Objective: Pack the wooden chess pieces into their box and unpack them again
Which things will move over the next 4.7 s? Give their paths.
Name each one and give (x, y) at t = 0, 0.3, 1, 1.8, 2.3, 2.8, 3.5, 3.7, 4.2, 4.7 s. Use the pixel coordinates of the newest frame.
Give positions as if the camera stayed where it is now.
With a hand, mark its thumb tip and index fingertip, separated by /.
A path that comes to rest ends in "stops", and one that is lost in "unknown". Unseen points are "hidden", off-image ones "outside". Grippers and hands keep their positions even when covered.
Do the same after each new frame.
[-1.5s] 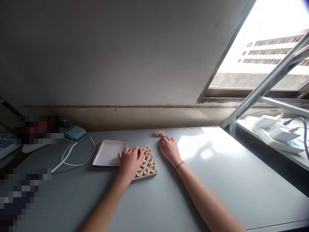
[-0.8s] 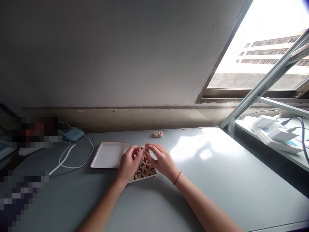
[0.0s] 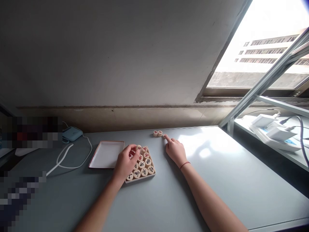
round wooden piece, red character: (139, 148) (140, 149) (144, 149) (165, 133) stops
round wooden piece, red character: hidden hidden hidden hidden hidden hidden hidden (145, 147) (136, 144) (137, 143)
left hand: (139, 150)/(139, 151) (140, 150)/(140, 151) (143, 152)/(145, 149) (137, 152)/(139, 153) (137, 152)/(139, 154) (138, 152)/(138, 156) (144, 150)/(144, 151) (143, 149)/(144, 148) (137, 150)/(138, 150) (132, 149)/(133, 149)
right hand: (170, 144)/(165, 136) (170, 145)/(165, 135) (147, 155)/(142, 152) (169, 139)/(166, 134) (168, 140)/(165, 136) (151, 150)/(148, 148) (149, 152)/(146, 150) (148, 153)/(144, 147) (149, 151)/(144, 147) (139, 141)/(137, 139)

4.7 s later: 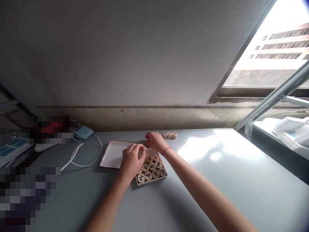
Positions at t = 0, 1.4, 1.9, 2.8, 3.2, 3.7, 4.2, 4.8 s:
round wooden piece, red character: (147, 143) (180, 137) (181, 137) (181, 137) hidden hidden hidden hidden
round wooden piece, red character: hidden (155, 152) (182, 134) stops
round wooden piece, red character: hidden hidden hidden hidden (137, 159) (154, 157) (168, 146) (165, 142)
left hand: (143, 150)/(144, 150) (154, 155)/(154, 153) (157, 155)/(157, 153) (142, 150)/(144, 150) (139, 163)/(138, 160) (154, 157)/(150, 157) (141, 153)/(141, 156) (137, 158)/(138, 165)
right hand: (149, 141)/(147, 140) (177, 145)/(175, 137) (180, 140)/(178, 138) (187, 139)/(184, 135) (159, 155)/(156, 158) (159, 165)/(156, 160) (170, 148)/(167, 147) (169, 150)/(165, 142)

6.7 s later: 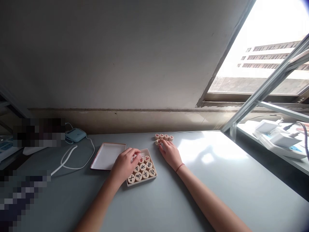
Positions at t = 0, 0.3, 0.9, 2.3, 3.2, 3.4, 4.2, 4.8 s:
round wooden piece, red character: hidden hidden hidden (145, 155) (163, 142) stops
round wooden piece, red character: hidden hidden hidden hidden hidden hidden (140, 153) (164, 140)
left hand: (139, 154)/(141, 156) (137, 154)/(139, 157) (136, 154)/(138, 157) (145, 156)/(145, 156) (133, 159)/(134, 163) (134, 159)/(135, 163) (138, 152)/(138, 155) (143, 154)/(144, 153)
right hand: (161, 145)/(158, 143) (160, 148)/(156, 144) (159, 149)/(156, 147) (148, 163)/(145, 158) (163, 149)/(163, 142) (163, 149)/(163, 141) (155, 155)/(153, 147) (167, 142)/(164, 141)

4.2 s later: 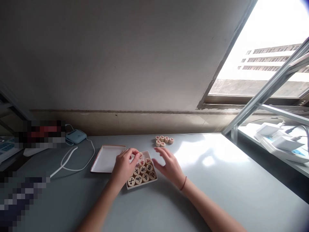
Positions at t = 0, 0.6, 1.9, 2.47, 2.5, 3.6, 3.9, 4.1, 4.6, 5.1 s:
round wooden piece, red character: (140, 155) (165, 142) stops
round wooden piece, red character: hidden hidden hidden hidden hidden (164, 145) (171, 147) (169, 145) stops
left hand: (138, 154)/(139, 157) (143, 156)/(144, 155) (127, 155)/(132, 153) (135, 156)/(136, 159) (136, 156)/(137, 160) (145, 154)/(143, 154) (142, 154)/(140, 151) (142, 156)/(140, 149) (145, 158)/(143, 151) (146, 159)/(145, 152)
right hand: (155, 157)/(154, 149) (167, 144)/(165, 143) (165, 145)/(164, 142) (160, 150)/(158, 148) (158, 152)/(156, 150) (164, 150)/(162, 150) (173, 149)/(171, 150) (172, 150)/(169, 146) stops

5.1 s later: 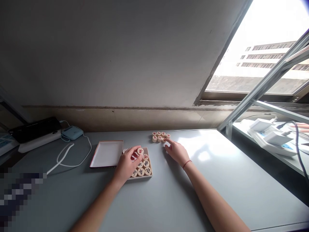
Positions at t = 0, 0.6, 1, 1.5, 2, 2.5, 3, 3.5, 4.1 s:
round wooden piece, red character: (140, 151) (142, 153) (145, 156) (164, 138) stops
round wooden piece, red character: hidden hidden hidden hidden hidden (146, 156) (146, 152) (170, 144) (169, 140)
left hand: (142, 154)/(141, 148) (143, 156)/(143, 151) (146, 159)/(146, 152) (143, 158)/(146, 152) (138, 154)/(141, 155) (144, 155)/(143, 160) (145, 151)/(145, 153) (141, 151)/(139, 153) (143, 153)/(141, 156)
right hand: (167, 146)/(164, 141) (159, 145)/(158, 141) (151, 152)/(148, 151) (165, 141)/(164, 141) (167, 142)/(164, 138) (150, 154)/(148, 159) (149, 155)/(146, 150) (171, 143)/(171, 146) (172, 146)/(168, 140)

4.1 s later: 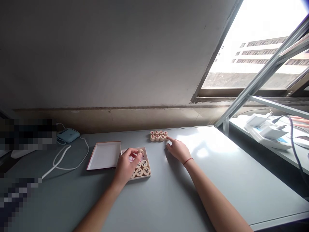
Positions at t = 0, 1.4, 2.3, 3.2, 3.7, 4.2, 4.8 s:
round wooden piece, red character: (141, 151) hidden hidden (168, 136) stops
left hand: (141, 153)/(139, 156) (127, 154)/(129, 153) (128, 158)/(129, 162) (139, 157)/(143, 152) (138, 158)/(143, 155) (121, 154)/(122, 149) (128, 164)/(127, 169)
right hand: (170, 145)/(167, 139) (155, 152)/(150, 153) (152, 155)/(148, 156) (167, 135)/(169, 137) (167, 139)/(167, 138) (145, 152)/(144, 155) (144, 152)/(147, 161)

